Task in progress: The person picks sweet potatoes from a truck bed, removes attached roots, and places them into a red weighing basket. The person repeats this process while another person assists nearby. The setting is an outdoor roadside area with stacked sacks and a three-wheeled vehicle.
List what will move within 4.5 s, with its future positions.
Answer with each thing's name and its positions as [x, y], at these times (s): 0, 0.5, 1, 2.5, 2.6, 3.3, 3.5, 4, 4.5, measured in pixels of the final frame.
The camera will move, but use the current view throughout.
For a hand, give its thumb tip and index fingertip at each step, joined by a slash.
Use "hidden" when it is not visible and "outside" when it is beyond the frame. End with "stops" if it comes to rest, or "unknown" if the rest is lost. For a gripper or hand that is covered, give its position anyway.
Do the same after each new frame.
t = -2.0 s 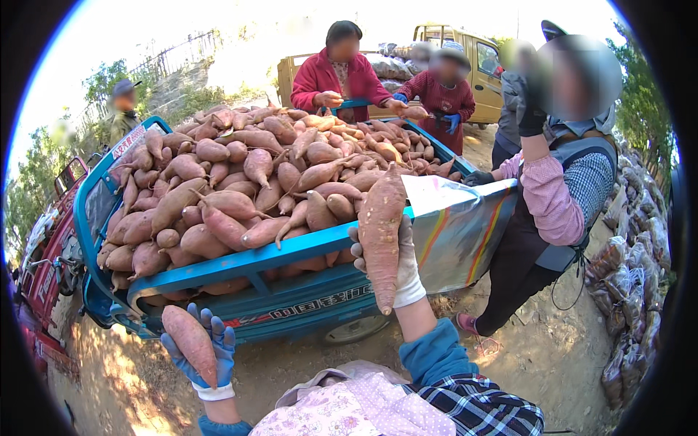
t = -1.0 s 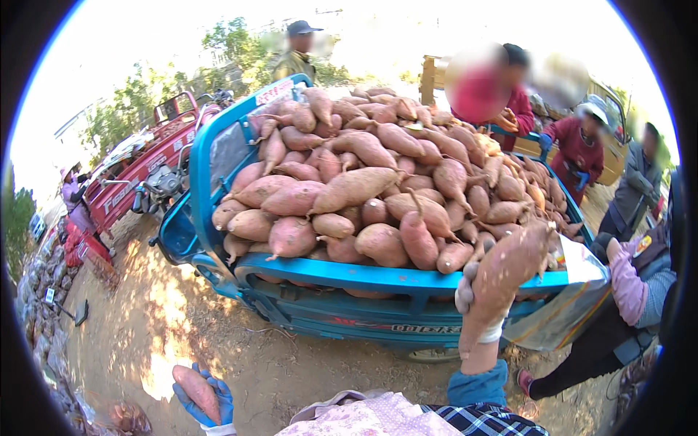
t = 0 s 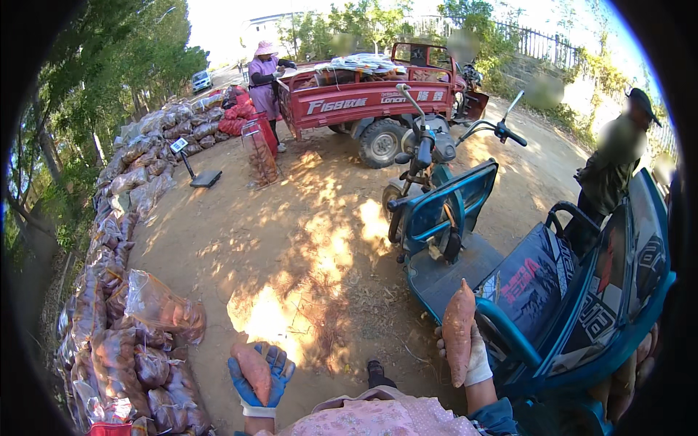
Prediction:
small oval sweet potato: [253, 371] [207, 267] [235, 168] [238, 120] [240, 122] [261, 152] [261, 147] [261, 147] hidden
long large sweet potato: [458, 330] [355, 206] [327, 155] [244, 116] [245, 118] [265, 146] [264, 141] [264, 141] hidden
left hand: [228, 359]/[257, 345] [187, 259]/[205, 248] [225, 161]/[242, 167] [234, 119]/[242, 120] [235, 119]/[243, 121] [267, 146]/[268, 151] [260, 143]/[257, 147] [254, 156]/[254, 154] [256, 142]/[254, 145]
right hand: [477, 317]/[446, 321] [370, 198]/[354, 203] [339, 149]/[327, 158] [287, 89]/[289, 88] [288, 88]/[290, 87] [292, 87]/[296, 86] [293, 87]/[297, 86] [292, 88]/[297, 87] [290, 92]/[292, 89]

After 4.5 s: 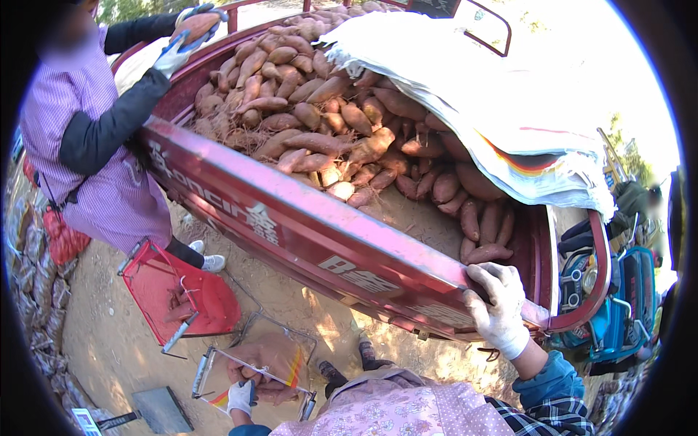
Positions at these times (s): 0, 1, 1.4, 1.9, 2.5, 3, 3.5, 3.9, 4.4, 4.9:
slender pointed sweet potato: hidden [435, 259] [419, 268] [452, 172] [348, 183] [218, 280] [239, 379] hidden hidden hidden
thick tapered sweet potato: [487, 255] [487, 255] [487, 255] [487, 255] [487, 255] [487, 255] [487, 255] [487, 255] [466, 291] [505, 158]
left hand: [252, 379]/[252, 385] [329, 216]/[331, 194] [352, 202]/[349, 185] [360, 197]/[354, 183] [303, 187]/[381, 172] [194, 288]/[251, 278] [252, 376]/[251, 381] [211, 380]/[211, 382] [249, 385]/[247, 384] [254, 328]/[254, 316]
right hand: [469, 294]/[474, 270] [430, 208]/[425, 203] [436, 280]/[418, 255] [455, 147]/[420, 147] [415, 69]/[335, 77] [317, 319]/[324, 303] [453, 218]/[457, 216] [443, 271]/[438, 261] [465, 318]/[449, 310] [472, 123]/[449, 135]

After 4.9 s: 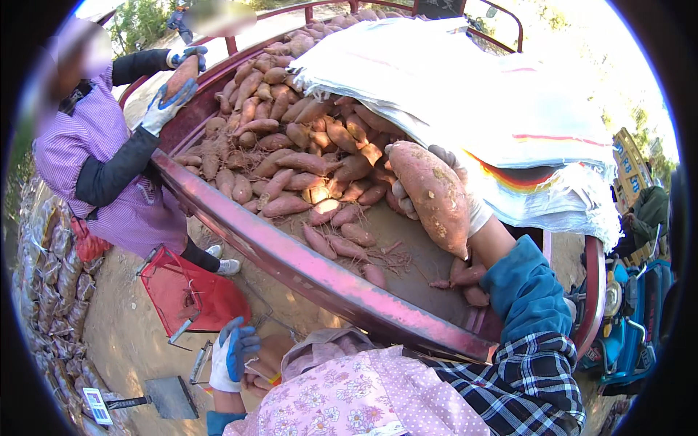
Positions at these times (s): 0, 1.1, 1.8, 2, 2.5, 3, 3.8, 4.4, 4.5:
thick tapered sweet potato: [430, 196] [197, 359] [238, 371] [268, 367] hidden hidden hidden hidden hidden
curved pink sweet potato: [403, 311] [403, 311] [403, 311] [403, 311] [403, 311] [403, 311] [445, 199] [208, 295] [207, 310]
left hand: [235, 329]/[240, 319] [188, 324]/[211, 307] [243, 360]/[244, 359] [271, 353]/[278, 350] [245, 381]/[241, 376] [241, 361]/[243, 360] [230, 302]/[241, 288] [263, 312]/[210, 258] [239, 325]/[220, 267]
right hand: [434, 145]/[401, 162] [211, 307]/[208, 286] [471, 200]/[464, 195] [490, 218]/[487, 214] [431, 251]/[432, 244] [387, 272]/[395, 267] [430, 139]/[389, 150] [231, 206]/[222, 220] [232, 209]/[227, 223]

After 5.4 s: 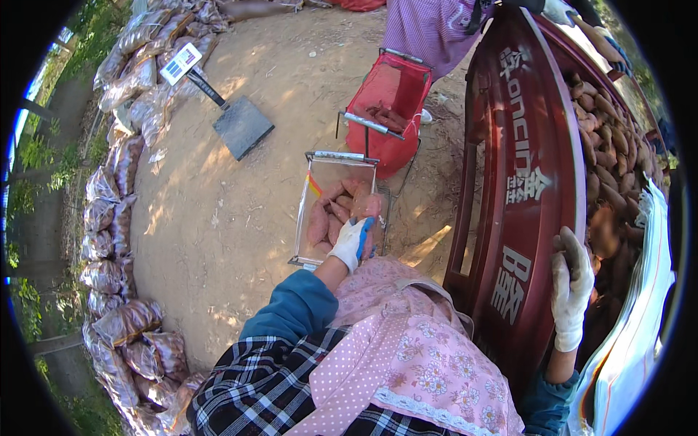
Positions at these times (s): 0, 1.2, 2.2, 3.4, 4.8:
elongated pink sweet potato: [512, 390] [512, 390] [597, 341] [484, 192] [336, 218]
left hand: [370, 216]/[367, 219] [350, 214]/[350, 212] [416, 197]/[417, 189] [501, 154]/[511, 176] [323, 189]/[341, 194]
right hand: [561, 260]/[565, 230] [557, 336]/[548, 339] [609, 339]/[591, 327] [515, 185]/[519, 184] [589, 231]/[590, 216]

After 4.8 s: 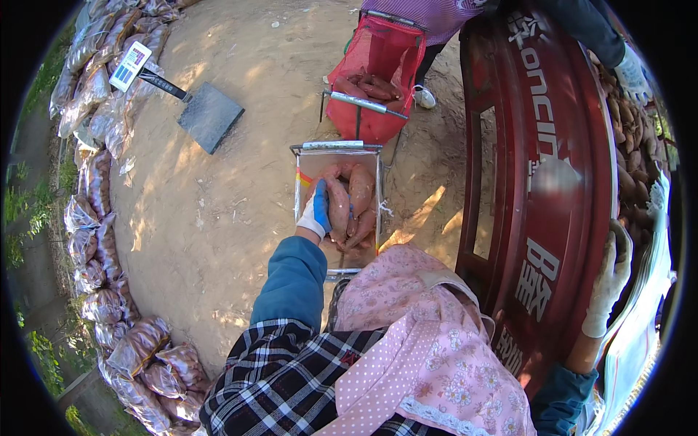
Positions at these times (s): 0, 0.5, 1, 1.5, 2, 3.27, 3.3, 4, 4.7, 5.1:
elongated pink sweet potato: [337, 209] [369, 166] hidden hidden hidden [338, 209] stops
short pink sweet potato: hidden hidden [597, 376] [549, 338] [560, 338] [316, 207] [320, 211] [313, 218] stops
left hand: [319, 179]/[340, 181] [355, 133]/[376, 137] [455, 127]/[461, 139] [596, 288]/[613, 284] [595, 293]/[610, 285] [332, 206]/[314, 176] [334, 214]/[314, 182] [342, 260]/[342, 250] [430, 164]/[429, 148] [577, 269]/[594, 253]
right hand: [613, 240]/[615, 224] [607, 244]/[609, 231] [579, 323]/[583, 310] [533, 336]/[557, 332] [567, 336]/[567, 315] [593, 266]/[612, 239] [593, 266]/[612, 239] [594, 274]/[614, 248] [545, 353]/[550, 353] [527, 354]/[527, 349]

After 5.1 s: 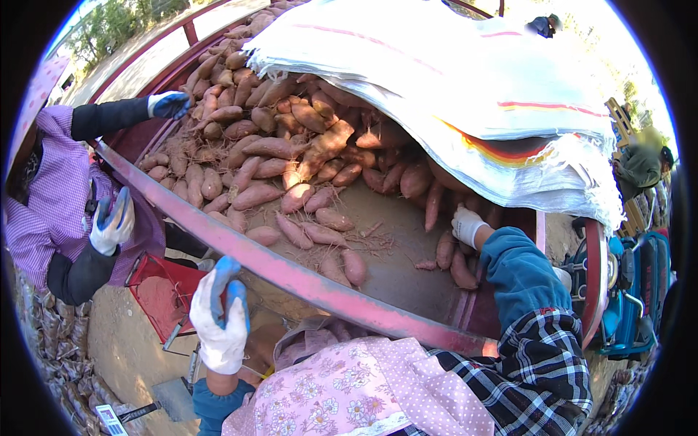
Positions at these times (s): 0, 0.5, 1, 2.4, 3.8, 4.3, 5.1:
long thick sweet potato with root: [469, 218] [388, 171] [201, 239] [172, 368] [280, 379] hidden hidden
plump round sweet potato: [134, 125] [134, 125] [134, 125] [134, 125] [134, 125] [257, 378] [245, 385]
left hand: [238, 289]/[226, 264] [240, 277]/[233, 251] [212, 263]/[182, 228] [166, 381]/[171, 363] [271, 370]/[250, 375] [249, 380]/[251, 379] [233, 402]/[228, 380]
right hand: [462, 234]/[459, 230] [392, 133]/[354, 152] [193, 208]/[199, 197] [228, 372]/[225, 362] [281, 296]/[279, 290] [284, 298]/[281, 292] [286, 307]/[279, 301]

